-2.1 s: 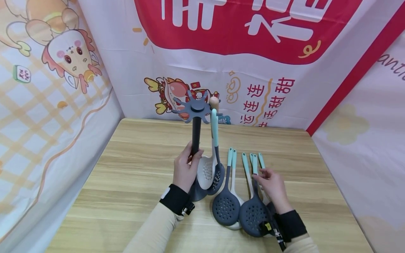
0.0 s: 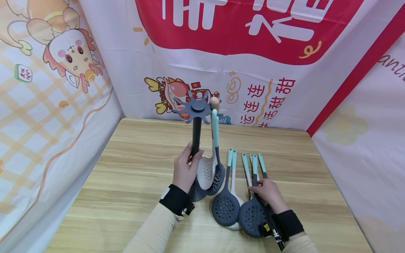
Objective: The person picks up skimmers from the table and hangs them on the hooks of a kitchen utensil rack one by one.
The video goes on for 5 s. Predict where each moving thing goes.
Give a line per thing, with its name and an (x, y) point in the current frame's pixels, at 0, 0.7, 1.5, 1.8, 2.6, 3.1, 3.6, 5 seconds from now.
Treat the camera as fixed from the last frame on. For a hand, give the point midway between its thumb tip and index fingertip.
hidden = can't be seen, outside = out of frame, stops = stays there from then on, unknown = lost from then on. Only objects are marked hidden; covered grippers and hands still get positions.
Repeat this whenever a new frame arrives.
dark gray skimmer with mint handle: (256, 193) (256, 193) (258, 186) (260, 179) (256, 169) (250, 164) (244, 164) (235, 163)
right hand: (250, 189) (252, 185) (253, 175) (254, 171) (250, 162) (244, 162) (238, 163) (231, 167)

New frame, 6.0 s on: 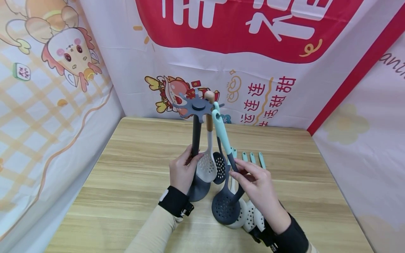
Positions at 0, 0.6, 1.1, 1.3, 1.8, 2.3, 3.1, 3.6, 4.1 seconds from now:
dark gray skimmer with mint handle: (232, 162) (230, 162) (228, 161) (226, 161) (224, 159) (222, 158) (219, 156) stops
right hand: (228, 167) (226, 166) (224, 163) (223, 162) (220, 159) (218, 160) (216, 162) (231, 155) (229, 161)

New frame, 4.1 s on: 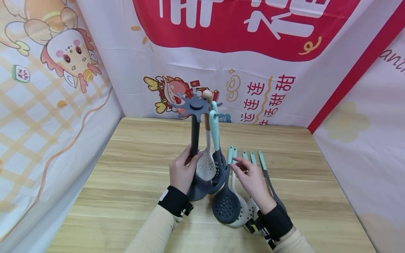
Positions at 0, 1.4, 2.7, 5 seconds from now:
right hand: (229, 160) (225, 176) (223, 184) unknown

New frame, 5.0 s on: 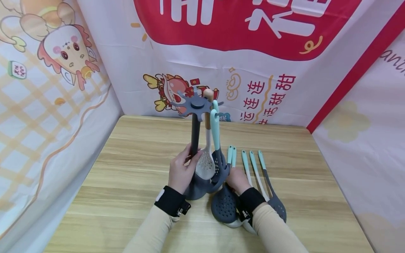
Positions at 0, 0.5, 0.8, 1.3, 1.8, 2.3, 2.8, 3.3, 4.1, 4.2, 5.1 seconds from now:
dark gray skimmer with mint handle: hidden (226, 187) (227, 186) (229, 183) (237, 178) (242, 169) (243, 164) (244, 159) (246, 150) stops

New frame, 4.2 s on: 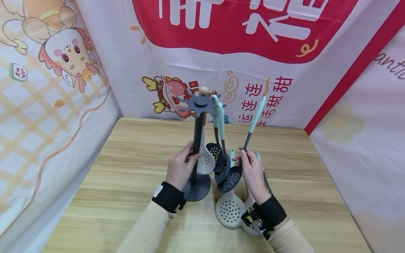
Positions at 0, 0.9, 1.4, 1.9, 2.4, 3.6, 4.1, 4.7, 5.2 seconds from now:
dark gray skimmer with mint handle: (244, 152) (243, 151) (242, 151) (240, 151) (237, 151) (234, 150) stops
right hand: (237, 149) (235, 151) (234, 151) (232, 151) (230, 151) (228, 151) stops

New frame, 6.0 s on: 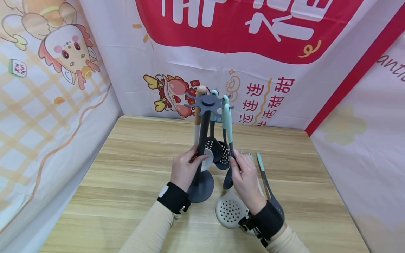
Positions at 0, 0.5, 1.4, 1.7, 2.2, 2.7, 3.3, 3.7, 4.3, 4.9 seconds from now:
right hand: (226, 153) (224, 152) (220, 153) (221, 153) (233, 154) (237, 159) (232, 168) (231, 172) (229, 173) (224, 176)

